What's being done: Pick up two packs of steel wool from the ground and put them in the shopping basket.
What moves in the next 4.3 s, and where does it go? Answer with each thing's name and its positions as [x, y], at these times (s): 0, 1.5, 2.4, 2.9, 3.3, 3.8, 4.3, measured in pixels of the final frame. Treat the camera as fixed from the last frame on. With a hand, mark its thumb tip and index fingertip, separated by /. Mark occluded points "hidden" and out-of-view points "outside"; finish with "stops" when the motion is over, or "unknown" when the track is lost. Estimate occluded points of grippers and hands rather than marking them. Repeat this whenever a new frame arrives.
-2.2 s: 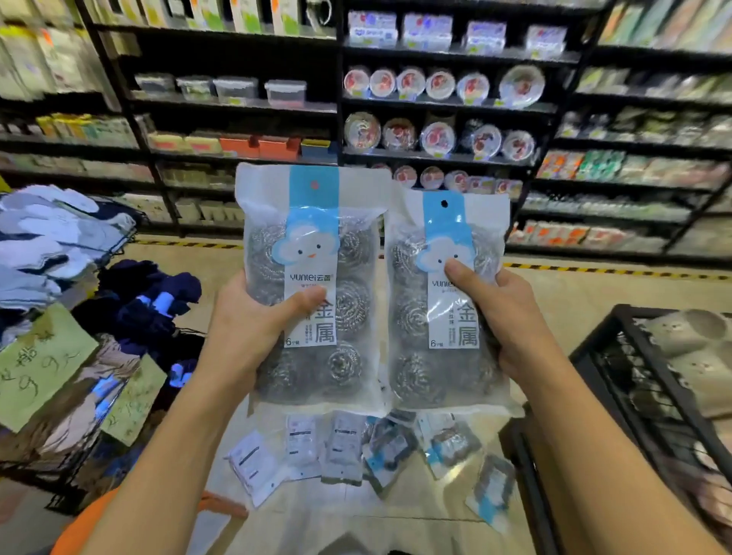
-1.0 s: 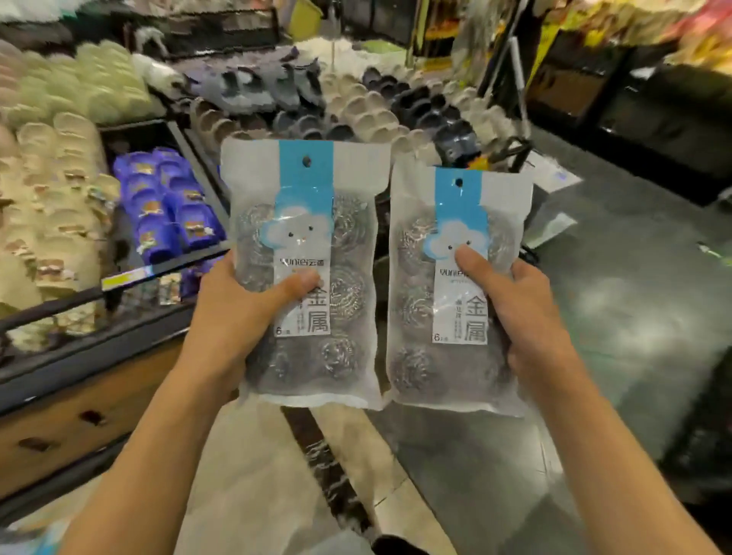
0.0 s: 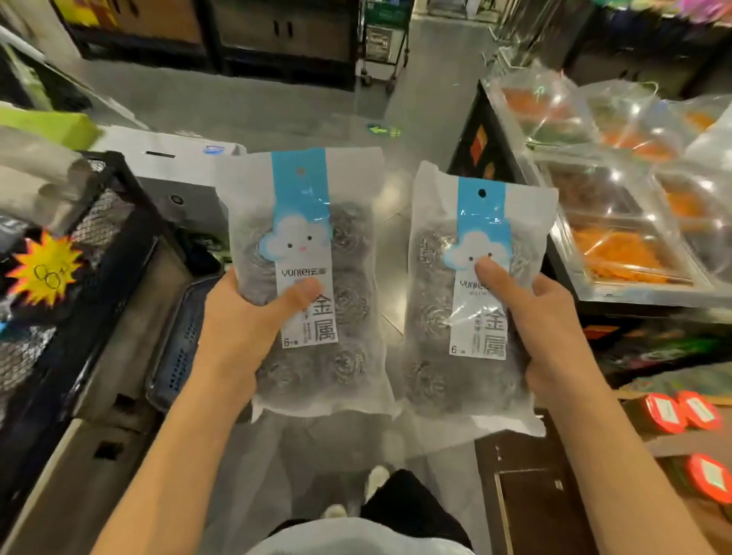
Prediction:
steel wool pack with blue cloud label: [307, 281] [122, 196] [210, 339] [215, 347] [217, 348] [226, 348] [197, 317]
steel wool pack with blue cloud label: [478, 300] [181, 156] [228, 298] [241, 317] [231, 315] stops
left hand: [314, 286]/[293, 262] [132, 206]/[109, 226] [215, 336]/[205, 349] [219, 344]/[210, 355] [220, 346]/[211, 356] [225, 341]/[214, 371] [152, 342]/[123, 356]
right hand: [480, 262]/[480, 259] [160, 149]/[162, 153] [216, 299]/[216, 298] [225, 319]/[231, 307] [222, 306]/[209, 295] [207, 305]/[196, 295] [169, 303]/[141, 296]

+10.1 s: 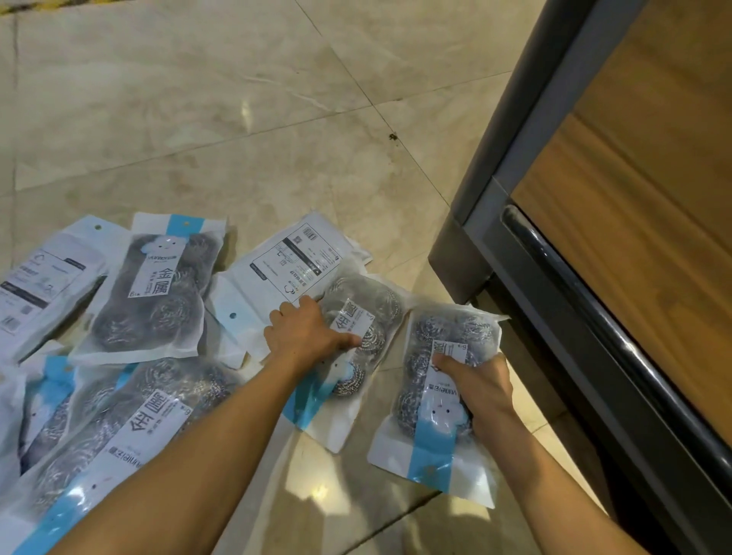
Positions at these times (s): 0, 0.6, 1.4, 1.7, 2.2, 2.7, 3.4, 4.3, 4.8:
steel wool pack with blue cloud label: [345, 349] [312, 369] hidden hidden hidden hidden hidden hidden hidden
steel wool pack with blue cloud label: [440, 398] [447, 425] hidden hidden hidden hidden hidden hidden hidden
left hand: [366, 338]/[316, 312] [326, 353]/[290, 324] unknown
right hand: [428, 353]/[457, 355] [441, 380]/[445, 355] unknown

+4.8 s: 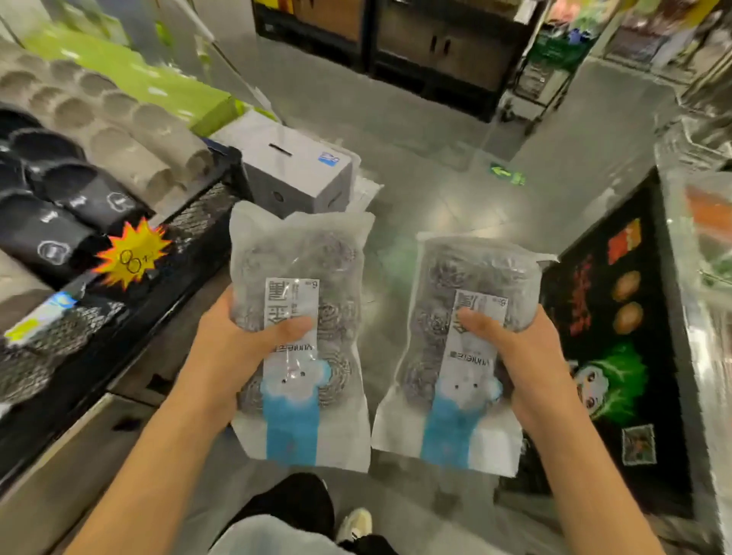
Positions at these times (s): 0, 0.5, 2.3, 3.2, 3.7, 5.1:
steel wool pack with blue cloud label: [300, 338] [183, 287] [213, 423] [236, 379] [235, 402] [247, 366]
steel wool pack with blue cloud label: [463, 352] [297, 248] [244, 391] hidden hidden hidden
left hand: [308, 329]/[287, 289] [190, 287]/[159, 282] [217, 414]/[197, 429] [238, 373]/[220, 383] [250, 391]/[253, 386] [75, 465]/outside
right hand: [458, 317]/[475, 287] [276, 234]/[280, 220] [253, 419]/[238, 419] [238, 323]/[224, 307] [253, 311]/[238, 292] [133, 355]/[60, 332]

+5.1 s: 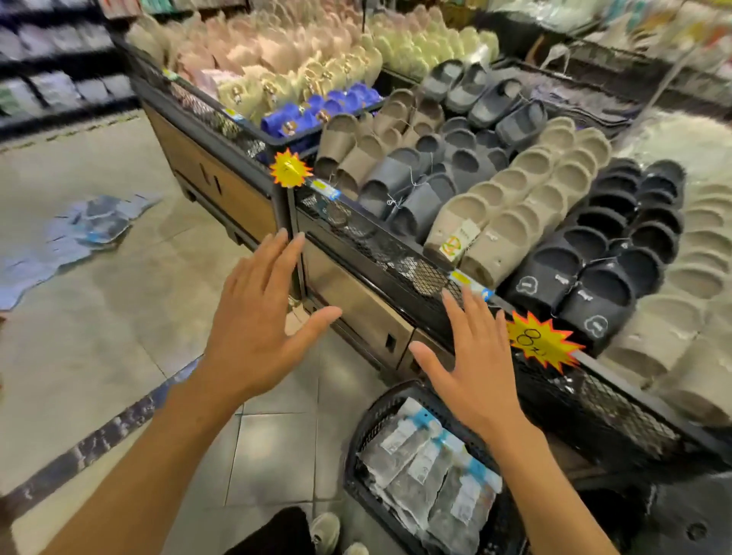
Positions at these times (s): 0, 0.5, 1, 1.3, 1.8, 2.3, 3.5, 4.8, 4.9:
steel wool pack with blue cloud label: hidden hidden [102, 229] [102, 229] [102, 229] [102, 229] [102, 229] [95, 232] [82, 223]
left hand: [332, 307]/[300, 236] [26, 200]/outside outside outside outside outside outside [38, 232]/[27, 223] [33, 238]/[26, 225]
right hand: [416, 339]/[443, 292] [170, 198]/[207, 137] outside outside outside outside [30, 174]/[26, 161] [99, 232]/[91, 226] [83, 227]/[79, 220]

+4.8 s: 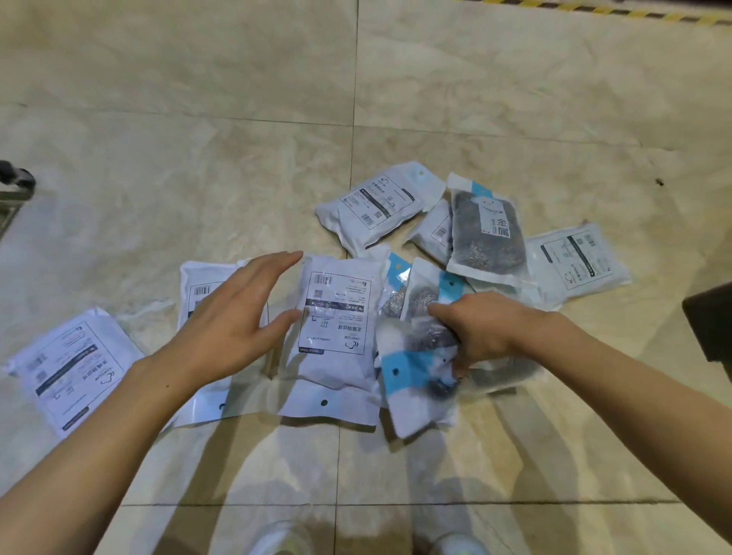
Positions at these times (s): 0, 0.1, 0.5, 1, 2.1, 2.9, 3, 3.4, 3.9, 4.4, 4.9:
steel wool pack with blue cloud label: [440, 364] [440, 340] [443, 241] [460, 242] [576, 128] hidden hidden hidden hidden hidden hidden
steel wool pack with blue cloud label: [335, 338] [335, 338] [335, 338] [333, 335] [263, 97] hidden hidden hidden hidden hidden hidden
left hand: [302, 311]/[297, 250] [279, 310]/[290, 252] [255, 361]/[300, 306] [310, 335]/[354, 309] outside/[246, 18] unknown
right hand: [454, 374]/[442, 324] [433, 357]/[433, 307] [473, 241]/[454, 232] [495, 226]/[462, 214] [620, 72]/[583, 88] unknown

